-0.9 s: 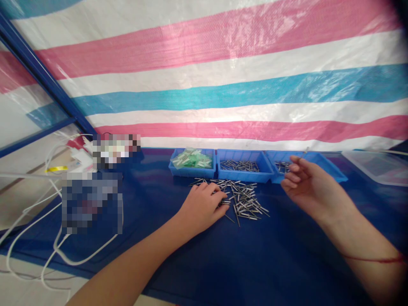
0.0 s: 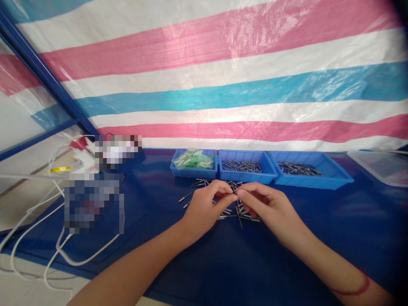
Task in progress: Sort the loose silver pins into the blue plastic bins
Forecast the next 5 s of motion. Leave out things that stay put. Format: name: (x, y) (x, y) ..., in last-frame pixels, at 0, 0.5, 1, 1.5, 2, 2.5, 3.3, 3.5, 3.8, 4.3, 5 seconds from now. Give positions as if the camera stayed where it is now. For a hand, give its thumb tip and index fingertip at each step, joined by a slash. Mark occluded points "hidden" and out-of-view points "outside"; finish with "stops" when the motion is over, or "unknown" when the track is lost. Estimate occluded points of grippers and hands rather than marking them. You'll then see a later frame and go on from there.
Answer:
silver pin: (234, 193) (235, 195) (233, 194) (290, 153) hidden hidden hidden hidden hidden hidden hidden
silver pin: hidden hidden hidden hidden hidden hidden hidden (234, 194) (239, 192) (239, 193) (296, 155)
left hand: (237, 198)/(234, 197) (239, 199)/(241, 201) (239, 200)/(236, 196) (235, 205)/(234, 195) (230, 206)/(227, 206) (230, 209)/(226, 205) (233, 205)/(229, 204) (235, 198)/(234, 202) (239, 198)/(240, 196) (241, 201)/(242, 199) (233, 204)/(230, 191)
right hand: (239, 193)/(235, 197) (239, 196)/(237, 196) (242, 195)/(238, 195) (288, 163)/(285, 164) (278, 166)/(272, 171) (250, 181)/(247, 190) (240, 192)/(240, 196) (237, 198)/(233, 194) (243, 191)/(240, 192) (241, 193)/(239, 193) (291, 163)/(289, 165)

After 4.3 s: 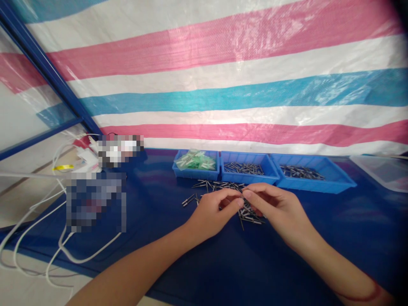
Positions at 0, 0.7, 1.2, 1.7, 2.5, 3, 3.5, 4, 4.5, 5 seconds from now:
silver pin: (242, 195) (300, 158) hidden hidden hidden hidden hidden hidden hidden hidden
left hand: (244, 203)/(245, 201) (236, 205)/(233, 192) (235, 209)/(233, 208) (235, 194)/(234, 194) (246, 207)/(244, 206) (240, 198)/(236, 196) (234, 208)/(231, 200) (227, 199)/(229, 199) (245, 203)/(245, 199) (245, 204)/(242, 203)
right hand: (244, 194)/(242, 194) (295, 165)/(293, 168) (291, 170)/(285, 172) (240, 197)/(237, 200) (244, 199)/(243, 201) (237, 203)/(233, 205) (293, 164)/(283, 168) (259, 179)/(254, 187) (244, 196)/(238, 194) (242, 198)/(240, 199)

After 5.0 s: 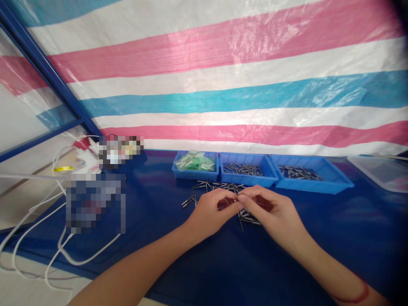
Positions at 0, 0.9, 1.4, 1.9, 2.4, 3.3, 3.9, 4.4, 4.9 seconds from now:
silver pin: (236, 199) (287, 168) hidden hidden hidden hidden hidden hidden hidden
silver pin: hidden hidden hidden hidden hidden (232, 193) (243, 193) (290, 165) (285, 167)
left hand: (243, 205)/(241, 204) (240, 205)/(242, 204) (245, 225)/(248, 224) (241, 218)/(235, 214) (236, 203)/(232, 202) (231, 190)/(233, 189) (234, 195)/(236, 192) (230, 200)/(231, 197) (231, 212)/(230, 205)
right hand: (241, 198)/(239, 200) (295, 165)/(297, 171) (268, 179)/(267, 180) (250, 191)/(248, 194) (241, 200)/(237, 197) (237, 196)/(230, 200) (243, 196)/(245, 196) (292, 168)/(292, 164) (291, 165)/(293, 167)

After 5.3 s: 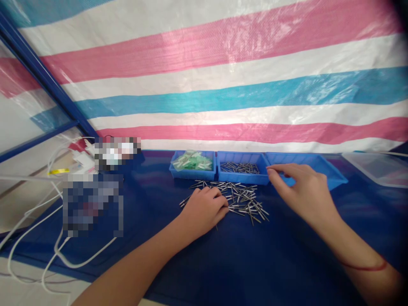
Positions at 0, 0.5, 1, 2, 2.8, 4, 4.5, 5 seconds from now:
silver pin: hidden (228, 196) (231, 196) (236, 196) (287, 162) hidden hidden hidden
left hand: (229, 209)/(226, 209) (225, 198)/(225, 198) (227, 198)/(227, 198) (239, 201)/(238, 198) (233, 206)/(233, 200) (232, 197)/(233, 197) (235, 200)/(237, 200) (231, 195)/(229, 194)
right hand: (271, 172)/(268, 171) (238, 196)/(234, 188) (238, 194)/(235, 193) (240, 196)/(238, 197) (297, 165)/(297, 168) (235, 197)/(234, 197) (236, 197)/(234, 193) (236, 198)/(233, 197)

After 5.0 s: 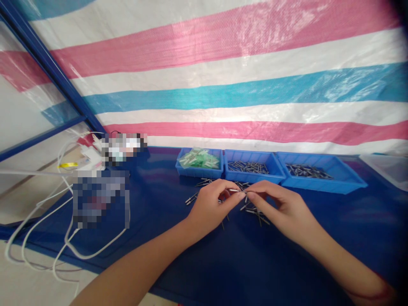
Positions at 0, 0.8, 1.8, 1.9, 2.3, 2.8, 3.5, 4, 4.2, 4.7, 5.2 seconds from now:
silver pin: (237, 190) (295, 168) hidden hidden hidden hidden hidden hidden hidden hidden hidden
silver pin: hidden hidden (243, 195) (243, 195) (238, 193) (306, 161) hidden hidden hidden hidden hidden
left hand: (243, 195)/(240, 194) (237, 207)/(232, 208) (248, 199)/(249, 202) (250, 201)/(249, 202) (246, 199)/(240, 196) (242, 209)/(239, 201) (236, 208)/(233, 209) (227, 203)/(225, 204) (226, 203)/(231, 200) (229, 204)/(231, 202) (236, 203)/(236, 203)
right hand: (248, 197)/(244, 197) (301, 170)/(305, 172) (248, 198)/(244, 195) (248, 199)/(243, 197) (249, 198)/(245, 197) (312, 170)/(315, 172) (301, 165)/(303, 167) (271, 181)/(270, 183) (263, 187)/(262, 189) (253, 194)/(252, 195) (247, 199)/(245, 196)

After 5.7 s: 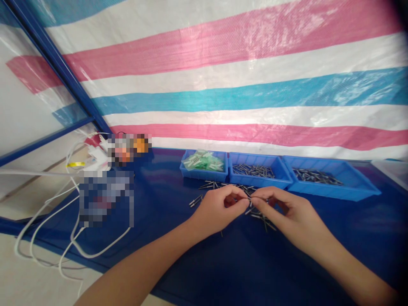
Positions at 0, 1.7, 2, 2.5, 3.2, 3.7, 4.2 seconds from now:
left hand: (248, 203)/(250, 201) (233, 209)/(232, 206) (235, 208)/(231, 207) (232, 205)/(227, 206) (247, 201)/(249, 200) (253, 205)/(251, 203) (253, 204)/(246, 193)

